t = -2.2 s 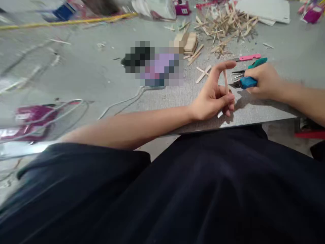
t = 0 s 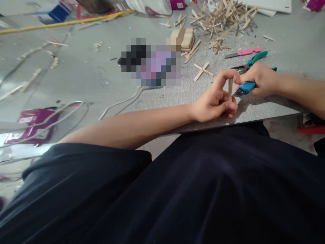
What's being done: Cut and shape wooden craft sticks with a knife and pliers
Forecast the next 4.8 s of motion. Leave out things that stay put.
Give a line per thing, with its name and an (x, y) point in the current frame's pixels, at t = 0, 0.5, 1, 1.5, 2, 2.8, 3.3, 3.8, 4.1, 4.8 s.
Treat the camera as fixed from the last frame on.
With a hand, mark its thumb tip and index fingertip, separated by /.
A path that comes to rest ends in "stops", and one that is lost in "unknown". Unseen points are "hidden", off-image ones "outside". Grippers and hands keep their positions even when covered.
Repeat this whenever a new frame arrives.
wooden craft stick: (230, 91) (230, 94) (228, 91) (228, 86) (224, 79) (220, 76) (224, 78) (225, 81) (226, 82) (228, 87)
blue utility knife: hidden (245, 90) (244, 88) (244, 85) (242, 80) (250, 66) (245, 79) (246, 80) (246, 81) (245, 85)
left hand: (234, 111)/(240, 88) (230, 112)/(237, 92) (234, 110)/(234, 87) (235, 102)/(236, 77) (234, 91)/(231, 62) (231, 79)/(224, 55) (234, 91)/(227, 52) (233, 95)/(233, 61) (234, 96)/(235, 63) (233, 96)/(236, 75)

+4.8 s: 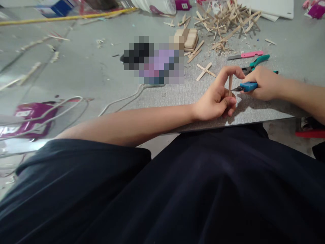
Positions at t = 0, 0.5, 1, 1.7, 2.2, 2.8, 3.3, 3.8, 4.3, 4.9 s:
wooden craft stick: (230, 88) (229, 80) (231, 81) (231, 87) (229, 84) (230, 82) (229, 81) (229, 79) stops
blue utility knife: (247, 87) (248, 82) (249, 83) (248, 87) (248, 84) (252, 88) (250, 82) (251, 83) (252, 76) (250, 81)
left hand: (234, 98)/(238, 76) (239, 93)/(235, 58) (238, 93)/(241, 65) (235, 97)/(240, 76) (235, 96)/(241, 74) (234, 95)/(237, 73) (238, 95)/(238, 70) (237, 92)/(237, 68) (236, 90)/(235, 66) (235, 90)/(235, 65)
right hand: (235, 96)/(255, 90) (233, 93)/(255, 87) (237, 94)/(255, 88) (234, 97)/(256, 90) (237, 95)/(257, 89) (244, 102)/(263, 92) (240, 94)/(258, 90) (242, 94)/(259, 91) (239, 90)/(258, 85) (240, 91)/(257, 88)

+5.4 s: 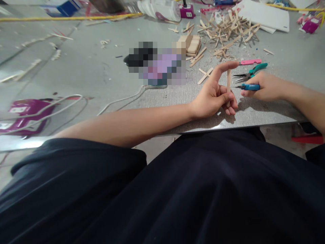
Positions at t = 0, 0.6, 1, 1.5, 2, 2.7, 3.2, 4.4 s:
wooden craft stick: (229, 83) (230, 81) (228, 78) (225, 83) (228, 82) (226, 79) (224, 77) (232, 88)
blue utility knife: (250, 87) (248, 84) (263, 59) (248, 83) (246, 85) (243, 81) (245, 77) (248, 77)
left hand: (239, 97)/(235, 64) (241, 89)/(238, 68) (239, 84)/(235, 65) (235, 86)/(230, 68) (241, 91)/(234, 65) (238, 87)/(230, 63) (237, 83)/(228, 60) (239, 97)/(239, 73)
right hand: (239, 97)/(256, 94) (243, 91)/(255, 90) (252, 65)/(260, 74) (246, 90)/(253, 86) (245, 92)/(252, 89) (241, 85)/(249, 83) (242, 75)/(245, 79) (228, 94)/(237, 92)

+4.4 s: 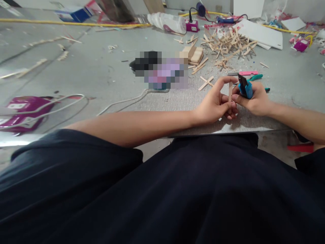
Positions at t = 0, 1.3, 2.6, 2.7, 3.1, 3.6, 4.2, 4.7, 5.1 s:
wooden craft stick: (230, 96) (231, 97) (226, 116) (225, 116) (226, 113) (225, 111) stops
blue utility knife: (245, 87) (245, 85) (249, 79) (248, 80) (259, 87) (258, 93) (256, 95) stops
left hand: (236, 105)/(237, 82) (239, 107)/(237, 84) (220, 120)/(221, 111) (218, 126)/(220, 112) (213, 125)/(233, 117) (215, 124)/(234, 113) (217, 125)/(234, 113) (215, 123)/(234, 114) (217, 126)/(234, 113)
right hand: (227, 101)/(234, 100) (228, 99)/(236, 99) (243, 74)/(239, 72) (246, 73)/(239, 73) (242, 92)/(239, 79) (239, 97)/(238, 97) (238, 100)/(235, 98) stops

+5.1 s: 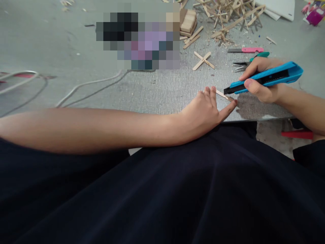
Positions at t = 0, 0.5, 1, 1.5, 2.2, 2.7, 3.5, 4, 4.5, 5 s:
blue utility knife: (264, 79) (264, 77) (263, 79) (263, 88) (263, 76) (270, 77) (265, 78) (263, 79) stops
left hand: (216, 114)/(234, 100) (214, 111)/(234, 100) (216, 111)/(234, 101) (213, 112)/(233, 101) (211, 113)/(234, 101) (211, 116)/(236, 101) (212, 114)/(234, 101) (212, 115)/(234, 100) (209, 117)/(234, 102) (208, 116)/(234, 102)
right hand: (242, 83)/(239, 82) (241, 84)/(238, 83) (237, 90)/(241, 89) (232, 94)/(241, 90) (217, 91)/(234, 86) (231, 82)/(239, 83) (222, 87)/(237, 85) (221, 92)/(236, 87) (216, 97)/(234, 86) (220, 92)/(233, 87)

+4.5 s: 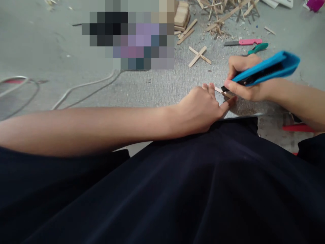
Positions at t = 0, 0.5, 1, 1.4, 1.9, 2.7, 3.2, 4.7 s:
blue utility knife: (262, 72) (262, 70) (283, 73) (268, 71) (266, 72) (266, 72) (265, 68) hidden
right hand: (215, 92)/(233, 80) (218, 86)/(232, 81) (242, 72)/(240, 77) (225, 79)/(237, 79) stops

